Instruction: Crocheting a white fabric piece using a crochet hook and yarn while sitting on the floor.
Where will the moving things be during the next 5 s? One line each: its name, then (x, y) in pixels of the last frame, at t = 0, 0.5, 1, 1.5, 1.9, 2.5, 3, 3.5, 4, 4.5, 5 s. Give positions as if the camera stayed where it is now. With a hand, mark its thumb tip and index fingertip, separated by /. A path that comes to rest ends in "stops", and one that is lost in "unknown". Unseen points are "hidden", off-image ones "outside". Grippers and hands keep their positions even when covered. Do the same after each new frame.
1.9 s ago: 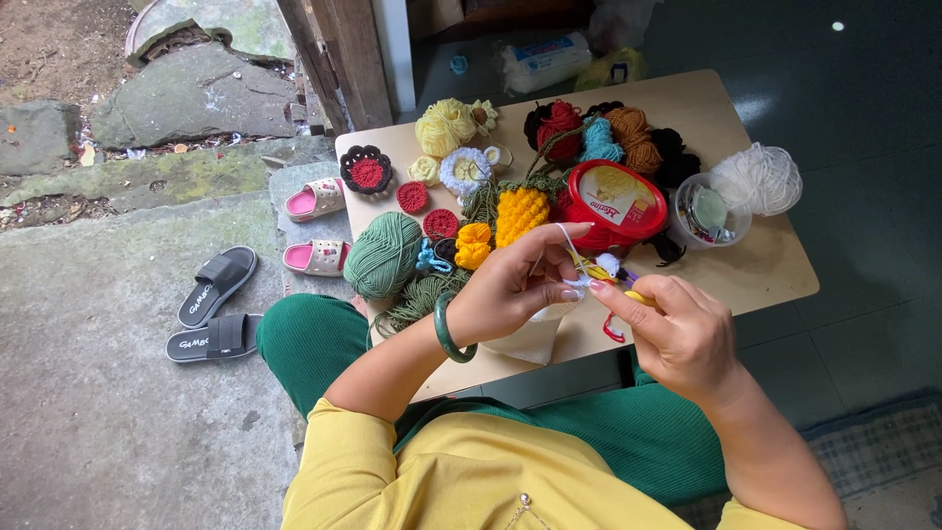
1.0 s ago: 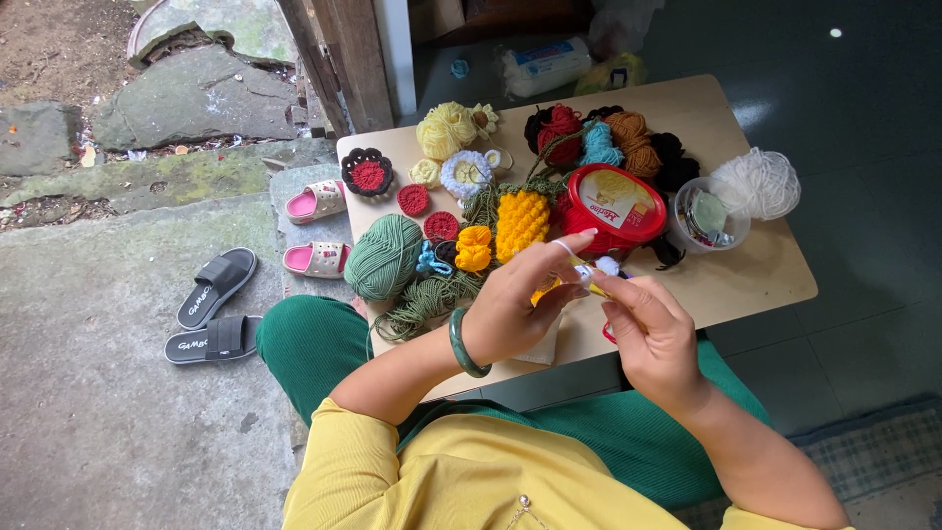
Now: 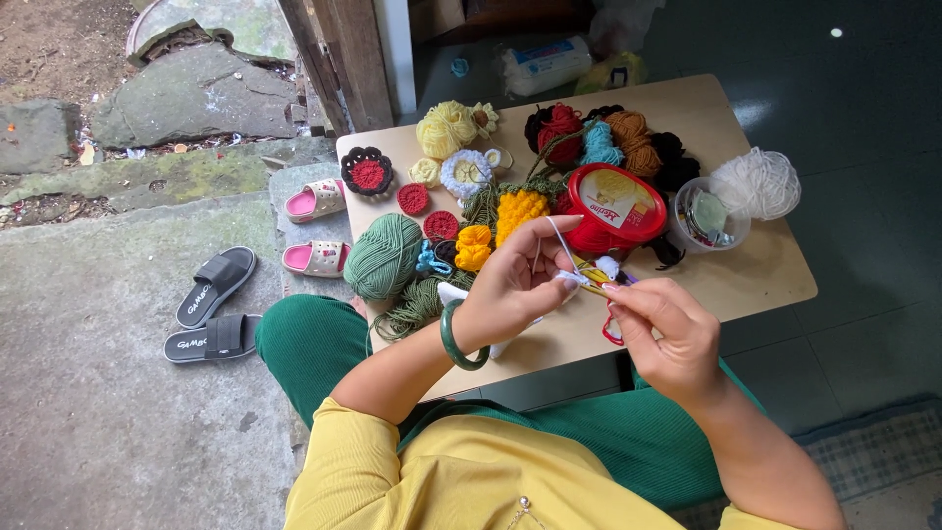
yellow-handled crochet hook: (598, 291) (609, 299) (612, 292) (609, 293) (599, 293) (607, 297) (613, 292) (625, 293) (597, 289) stops
white fabric piece with crocheted yarn edge: (497, 342) (526, 360) (543, 364) (535, 337) (515, 346) (513, 343) (522, 345) (529, 345) (542, 300) (539, 299) (468, 309)
left hand: (574, 287)/(576, 215) (595, 305)/(600, 238) (600, 300)/(610, 265) (580, 293)/(587, 222) (562, 289)/(585, 232) (580, 302)/(595, 230) (575, 294)/(587, 230) (574, 290)/(588, 239) (571, 284)/(584, 248) (570, 284)/(582, 255) (575, 284)/(587, 263)
right hand: (613, 302)/(604, 292) (612, 303)/(602, 275) (619, 297)/(611, 259) (610, 295)/(616, 280) (611, 297)/(608, 291) (611, 310)/(595, 287) (629, 302)/(601, 288) (629, 303)/(594, 285) stops

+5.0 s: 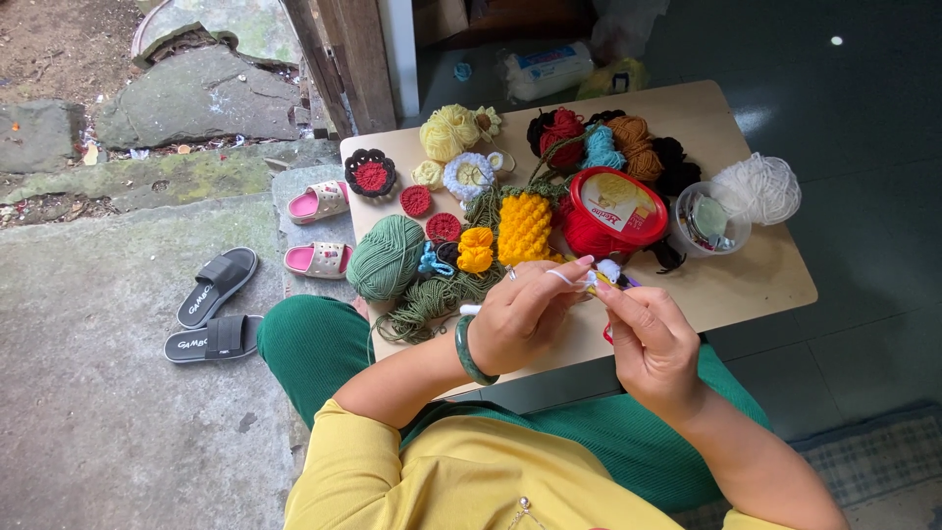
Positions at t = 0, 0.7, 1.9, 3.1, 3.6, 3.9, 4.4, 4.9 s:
yellow-handled crochet hook: (596, 286) (603, 295) (601, 296) (599, 295) (598, 295) (605, 299) (609, 292) (614, 297)
white fabric piece with crocheted yarn edge: (471, 309) (549, 341) (543, 348) (511, 354) (514, 350) (515, 350) (523, 350) (524, 352)
left hand: (577, 286)/(590, 264) (593, 301)/(585, 226) (591, 300)/(601, 235) (563, 295)/(589, 248) (561, 292)/(586, 248) (576, 305)/(591, 244) (579, 304)/(585, 247) (571, 298)/(586, 246)
right hand: (612, 307)/(594, 286) (608, 298)/(600, 281) (608, 301)/(597, 276) (611, 306)/(606, 302) (612, 302)/(605, 299) (618, 310)/(607, 291) (619, 308)/(595, 294) (621, 308)/(588, 294)

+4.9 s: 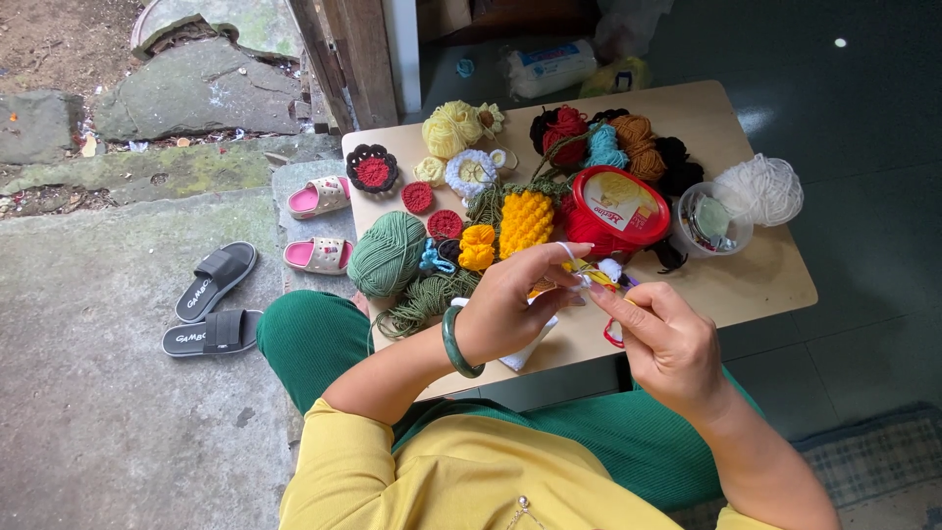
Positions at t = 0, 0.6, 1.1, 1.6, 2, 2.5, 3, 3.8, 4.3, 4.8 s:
yellow-handled crochet hook: (617, 294) (600, 277) (590, 282) (592, 283) (597, 282) (594, 280) (589, 284) (596, 290) (611, 293) (591, 290)
white fabric piece with crocheted yarn edge: (525, 349) (540, 296) (528, 350) (534, 344) (540, 341) (541, 298) (540, 343) (548, 297) (538, 342) (520, 351)
left hand: (573, 296)/(589, 243) (565, 281)/(578, 241) (580, 291)/(577, 235) (579, 296)/(574, 234) (578, 290)/(576, 234) (568, 284)/(579, 244) (571, 281)/(580, 258) (575, 283)/(587, 259) (588, 299)/(585, 230) (567, 292)/(574, 229)
right hand: (623, 306)/(590, 292) (603, 303)/(584, 279) (601, 299)/(587, 280) (604, 305)/(589, 285) (605, 304)/(585, 286) (604, 302)/(584, 282) (610, 299)/(583, 280) (601, 304)/(596, 275) (601, 296)/(606, 277) (603, 295)/(593, 292)

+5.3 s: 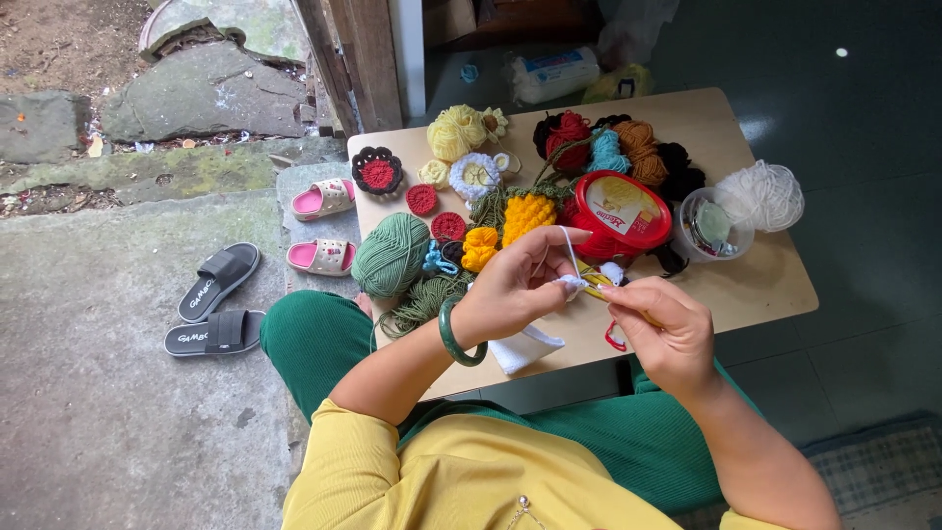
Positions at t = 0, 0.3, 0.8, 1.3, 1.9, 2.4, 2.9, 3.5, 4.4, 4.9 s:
left hand: (571, 294)/(585, 238) (574, 293)/(584, 231) (580, 301)/(596, 248) (583, 297)/(602, 250) (577, 296)/(591, 250) (585, 294)/(594, 241) (581, 294)/(581, 229) (582, 293)/(584, 230) (584, 281)/(599, 253) (582, 283)/(578, 227)
right hand: (607, 306)/(602, 301) (612, 299)/(600, 291) (614, 306)/(603, 277) (607, 311)/(590, 282) (614, 311)/(587, 282) (616, 306)/(594, 273) (621, 299)/(597, 280) (622, 297)/(592, 283) (606, 304)/(591, 275) (605, 303)/(593, 268)

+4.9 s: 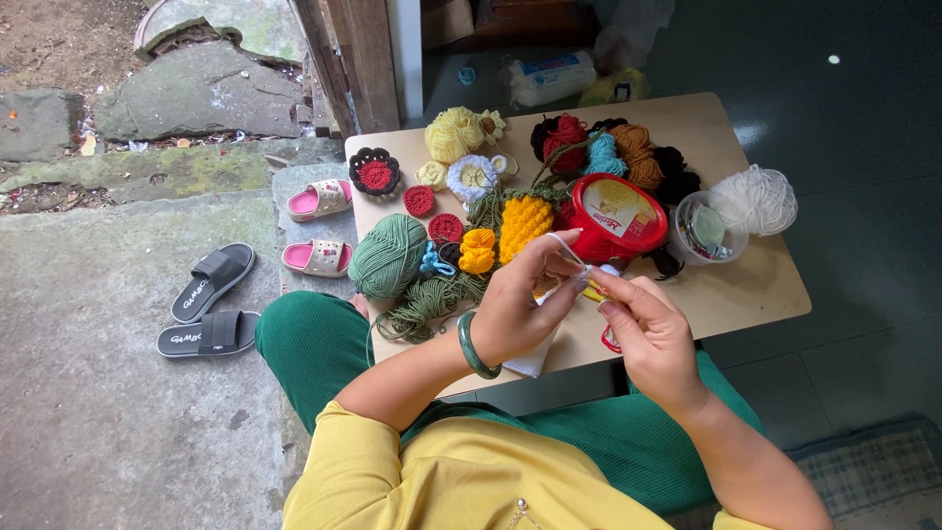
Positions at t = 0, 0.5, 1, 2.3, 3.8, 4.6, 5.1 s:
left hand: (581, 285)/(576, 229) (583, 283)/(569, 229) (583, 285)/(569, 231) (578, 292)/(572, 234) (579, 295)/(580, 244) (589, 302)/(581, 233) (570, 295)/(574, 224)
right hand: (603, 304)/(591, 270) (599, 302)/(591, 264) (600, 304)/(591, 267) (610, 308)/(598, 269) (606, 307)/(581, 285) (604, 305)/(605, 281) (605, 301)/(596, 293)

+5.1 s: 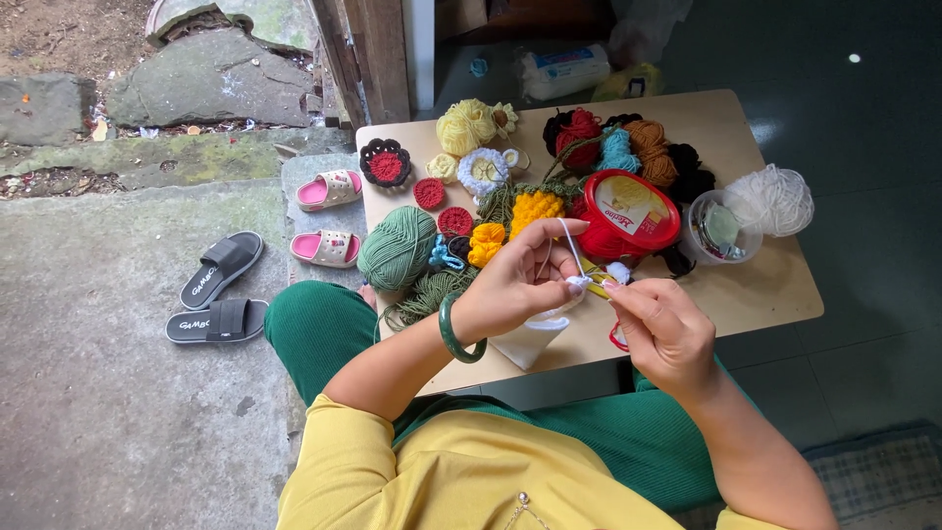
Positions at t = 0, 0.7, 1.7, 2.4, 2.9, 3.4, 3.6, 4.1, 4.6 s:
yellow-handled crochet hook: (601, 290) (610, 300) (599, 291) (605, 293) (611, 303) (640, 291) (632, 292) (619, 298) (620, 289)
white fabric piece with crocheted yarn edge: (528, 340) (476, 307) (523, 352) (544, 343) (559, 308) (586, 314) (595, 308) (576, 297) (517, 364)
left hand: (578, 293)/(583, 221) (598, 298)/(605, 253) (571, 289)/(591, 240) (593, 291)/(596, 263) (596, 295)/(614, 260) (585, 286)/(598, 234) (602, 284)/(618, 234) (608, 281)/(626, 235) (603, 288)/(631, 259)
right hand: (613, 299)/(604, 291) (616, 304)/(605, 266) (611, 301)/(601, 289) (611, 304)/(595, 275) (614, 313)/(603, 291) (644, 302)/(645, 276) (637, 304)/(636, 279) (627, 289)/(624, 261) (629, 291)/(620, 265)

